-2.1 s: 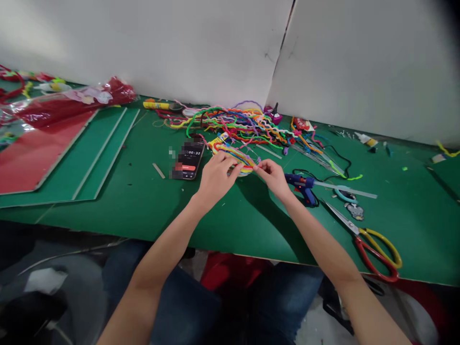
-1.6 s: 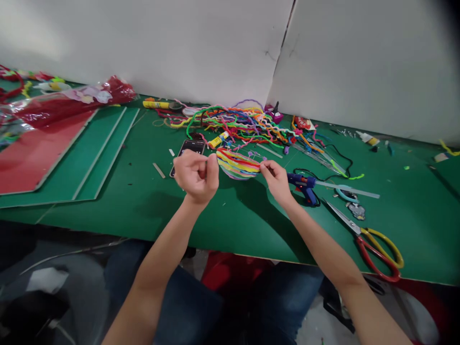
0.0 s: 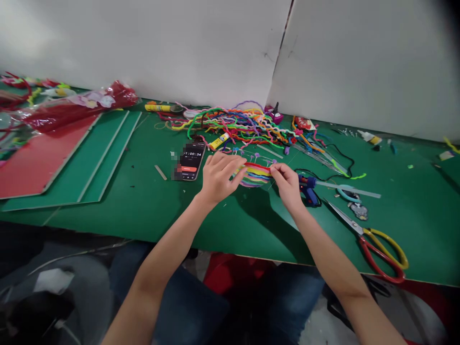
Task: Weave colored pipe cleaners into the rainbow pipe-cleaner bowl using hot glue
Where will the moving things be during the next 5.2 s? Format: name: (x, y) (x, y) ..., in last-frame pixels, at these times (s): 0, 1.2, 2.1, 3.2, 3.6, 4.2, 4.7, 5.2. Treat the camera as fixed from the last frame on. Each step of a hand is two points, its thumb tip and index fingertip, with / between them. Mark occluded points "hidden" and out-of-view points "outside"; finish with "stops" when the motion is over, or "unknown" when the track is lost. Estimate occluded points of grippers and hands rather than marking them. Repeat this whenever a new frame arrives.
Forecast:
rainbow pipe-cleaner bowl: (250, 173) (252, 169) (251, 165) (252, 163) (249, 162) (251, 163) (250, 170) (253, 174)
left hand: (245, 169)/(248, 162) (247, 174)/(248, 174) (245, 175)/(245, 177) (243, 173)/(245, 166) (250, 178)/(248, 177) (251, 177)/(249, 174) (248, 179)/(248, 181) (247, 177)/(245, 182)
right hand: (270, 167)/(269, 174) (273, 165)/(271, 169) (264, 175)/(261, 177) (264, 173)/(261, 176) (257, 177)/(253, 179) (262, 175)/(258, 178) (277, 194)/(284, 197) (294, 190)/(302, 190)

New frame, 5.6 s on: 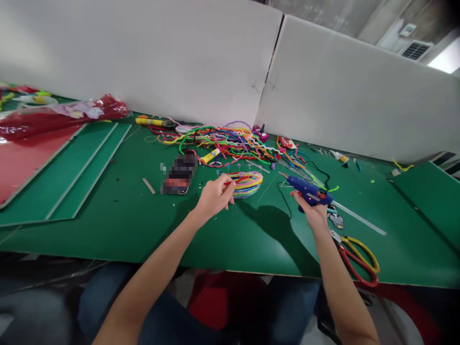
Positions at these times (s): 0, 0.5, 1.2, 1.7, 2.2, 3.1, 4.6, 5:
blue hot glue gun: (308, 191) (280, 194) (277, 195) (277, 194) (284, 183) stops
right hand: (292, 193)/(294, 194) (270, 197)/(277, 200) (270, 199)/(275, 203) (272, 198)/(277, 200) (276, 188)/(284, 188) (248, 180)/(247, 184) (251, 188)/(246, 192) (249, 189)/(245, 189)

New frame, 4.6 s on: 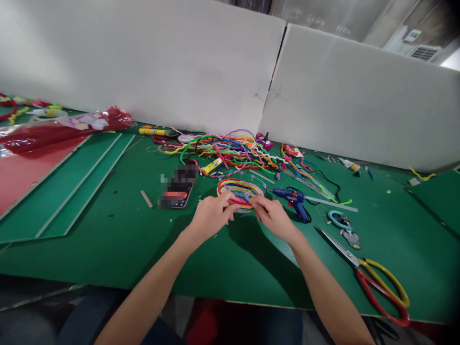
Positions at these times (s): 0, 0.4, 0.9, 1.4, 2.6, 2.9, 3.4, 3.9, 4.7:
rainbow pipe-cleaner bowl: (241, 196) (240, 195) (242, 194) (239, 194) (236, 195) (231, 193) (232, 188) (229, 183) (229, 183)
blue hot glue gun: (293, 198) (293, 198) (293, 198) (291, 197) (274, 221) (280, 229) (298, 225) (285, 207) (298, 199)
left hand: (237, 205)/(235, 206) (236, 204)/(234, 207) (239, 201)/(235, 204) (237, 198)/(232, 202) (232, 193)/(226, 199) (228, 191)/(223, 197) (231, 196)/(228, 195) (241, 206)/(245, 196) (229, 213)/(240, 211)
right hand: (253, 204)/(248, 208) (252, 206)/(247, 205) (260, 209)/(258, 206) (294, 210)/(303, 204) (260, 222)/(266, 224) (277, 233)/(277, 231) (285, 235)/(292, 239) (273, 220)/(275, 222) (288, 207)/(288, 211)

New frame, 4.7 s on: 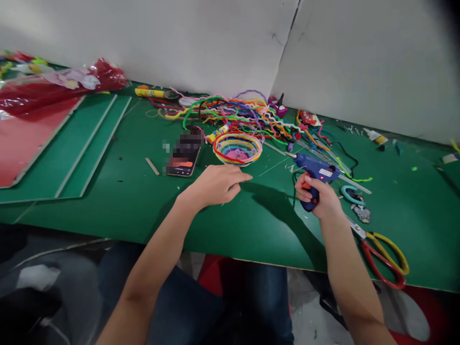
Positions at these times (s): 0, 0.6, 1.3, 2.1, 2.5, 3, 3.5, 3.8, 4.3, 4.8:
rainbow pipe-cleaner bowl: (238, 149) (238, 149) (239, 151) (250, 175) (250, 176) (250, 175) (249, 175) (249, 175) (247, 172) (247, 172)
blue hot glue gun: (315, 171) (308, 175) (307, 176) (290, 194) (286, 194) (288, 192) (289, 191) (293, 190) (294, 177) (298, 179)
left hand: (237, 182)/(249, 181) (244, 185)/(236, 195) (234, 162)/(230, 156) (242, 165)/(238, 170) (242, 167)/(239, 172) (243, 168)/(240, 172) (243, 168)/(240, 172) (243, 169)/(240, 172) (238, 164)/(236, 168) (235, 158)/(231, 163)
right hand: (303, 179)/(302, 183) (296, 181)/(296, 184) (293, 183)/(295, 184) (275, 192)/(282, 200) (274, 193)/(281, 201) (275, 192)/(285, 203) (277, 191)/(285, 201) (280, 186)/(288, 195) (283, 181)/(291, 182) (290, 199)/(296, 201)

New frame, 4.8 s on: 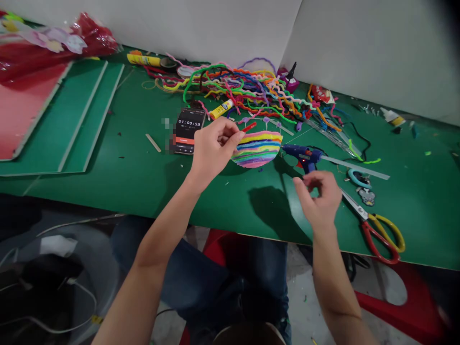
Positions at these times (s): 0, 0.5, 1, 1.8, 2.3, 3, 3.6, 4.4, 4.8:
left hand: (243, 132)/(238, 138) (243, 135)/(241, 139) (240, 138)/(246, 140) (244, 143)/(250, 139) (246, 144)/(251, 140) (242, 142)/(253, 138) (240, 142)/(252, 141) (244, 142)/(255, 140) (243, 134)/(247, 128)
right hand: (299, 177)/(305, 180) (257, 142)/(262, 126) (256, 142)/(261, 128) (254, 141)/(258, 130) (262, 132)/(261, 139) (263, 134)/(260, 137) (265, 141)/(256, 139) (264, 145)/(262, 149) (268, 139)/(268, 143)

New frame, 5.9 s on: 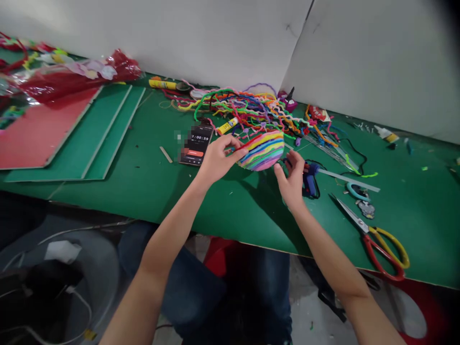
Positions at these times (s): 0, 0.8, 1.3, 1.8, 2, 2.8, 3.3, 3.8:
rainbow pipe-cleaner bowl: (260, 150) (264, 152) (264, 154) (264, 155) (264, 155) (269, 182) (269, 185) (270, 180)
left hand: (247, 149)/(238, 152) (248, 142)/(248, 150) (252, 155)/(252, 157) (250, 160)/(249, 160) (249, 162)/(248, 160) (235, 157)/(240, 174) (237, 171)/(234, 180) (236, 164)/(239, 171)
right hand: (274, 166)/(288, 152) (283, 167)/(280, 159) (283, 169)/(280, 161) (279, 178)/(284, 160) (277, 182)/(285, 159) (267, 202)/(291, 166) (267, 208)/(295, 173) (266, 200)/(299, 168)

